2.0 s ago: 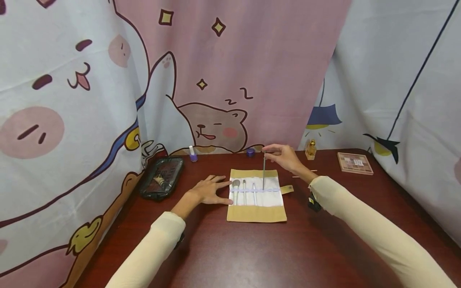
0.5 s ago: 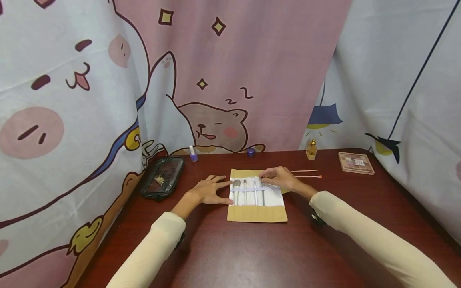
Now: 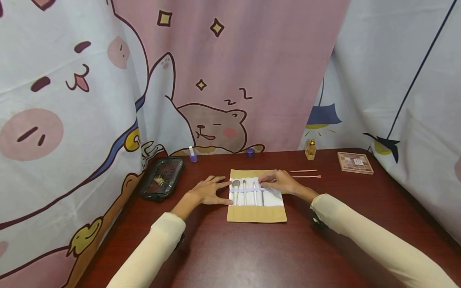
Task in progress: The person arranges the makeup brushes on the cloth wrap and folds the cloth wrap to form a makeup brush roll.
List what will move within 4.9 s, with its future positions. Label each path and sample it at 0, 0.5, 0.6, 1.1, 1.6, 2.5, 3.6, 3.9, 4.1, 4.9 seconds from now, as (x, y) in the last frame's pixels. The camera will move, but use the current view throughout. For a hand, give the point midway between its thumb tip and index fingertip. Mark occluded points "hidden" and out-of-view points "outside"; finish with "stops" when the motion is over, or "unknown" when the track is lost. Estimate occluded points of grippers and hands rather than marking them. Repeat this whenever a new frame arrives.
thin pink makeup brush: (306, 177) (306, 177) (306, 177) (306, 177) (306, 177) (306, 177) (309, 177) (312, 179) (311, 176) (295, 169)
right hand: (266, 183) (267, 184) (268, 183) (277, 175) (292, 169) (316, 171) (321, 177) (324, 178) (324, 173) (301, 158)

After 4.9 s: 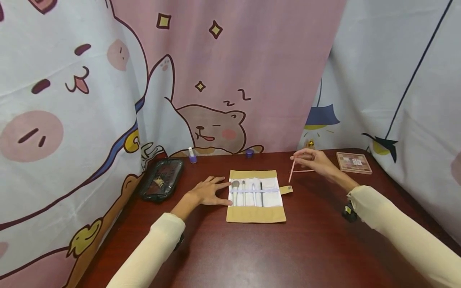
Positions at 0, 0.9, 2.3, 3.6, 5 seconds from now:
thin pink makeup brush: (292, 169) (269, 177) (269, 193) (271, 199) (270, 197)
right hand: (299, 158) (272, 165) (272, 183) (272, 195) (306, 164)

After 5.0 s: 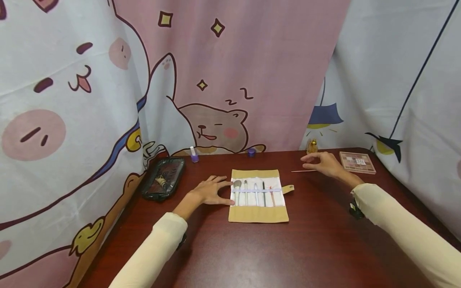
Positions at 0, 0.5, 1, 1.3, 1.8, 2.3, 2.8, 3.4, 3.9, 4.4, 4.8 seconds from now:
thin pink makeup brush: (305, 171) (305, 171) (304, 171) (304, 171) (304, 172) (305, 171) (297, 168) (283, 172) (277, 177) (277, 183) (276, 190)
right hand: (309, 163) (319, 167) (317, 171) (318, 171) (320, 172) (316, 164) (304, 156) (287, 161) (280, 165) (279, 172) (279, 179)

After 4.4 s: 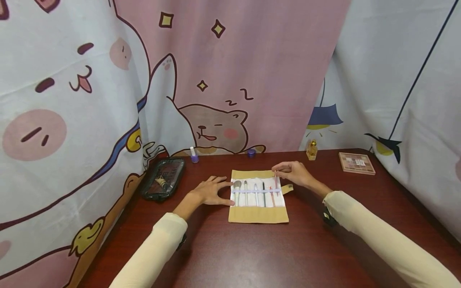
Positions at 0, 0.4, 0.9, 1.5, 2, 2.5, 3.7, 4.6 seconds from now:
thin black makeup brush: (264, 194) (264, 194) (264, 194) (264, 194) (264, 192) (262, 184) (258, 185) (259, 191)
thin pink makeup brush: (272, 197) (272, 197) (272, 197) (272, 197) (273, 193) (270, 182) (260, 180) (261, 185)
thin pink makeup brush: (277, 183) (276, 190) (277, 197) (278, 199) (279, 195) (273, 181) (261, 176) (261, 181)
right hand: (279, 172) (279, 179) (280, 189) (280, 192) (278, 184) (272, 204) (286, 197) (290, 200)

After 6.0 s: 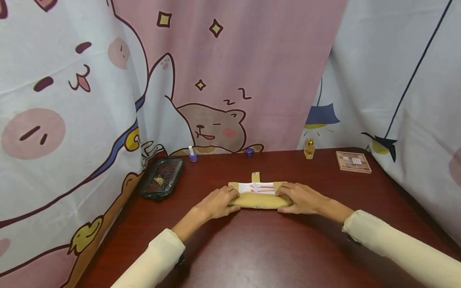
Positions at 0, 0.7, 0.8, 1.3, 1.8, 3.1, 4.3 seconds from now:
left hand: (245, 203) (245, 188) (245, 188) (247, 188) (255, 181) (261, 183) (262, 187)
right hand: (282, 202) (279, 188) (278, 187) (267, 187) (263, 189) stops

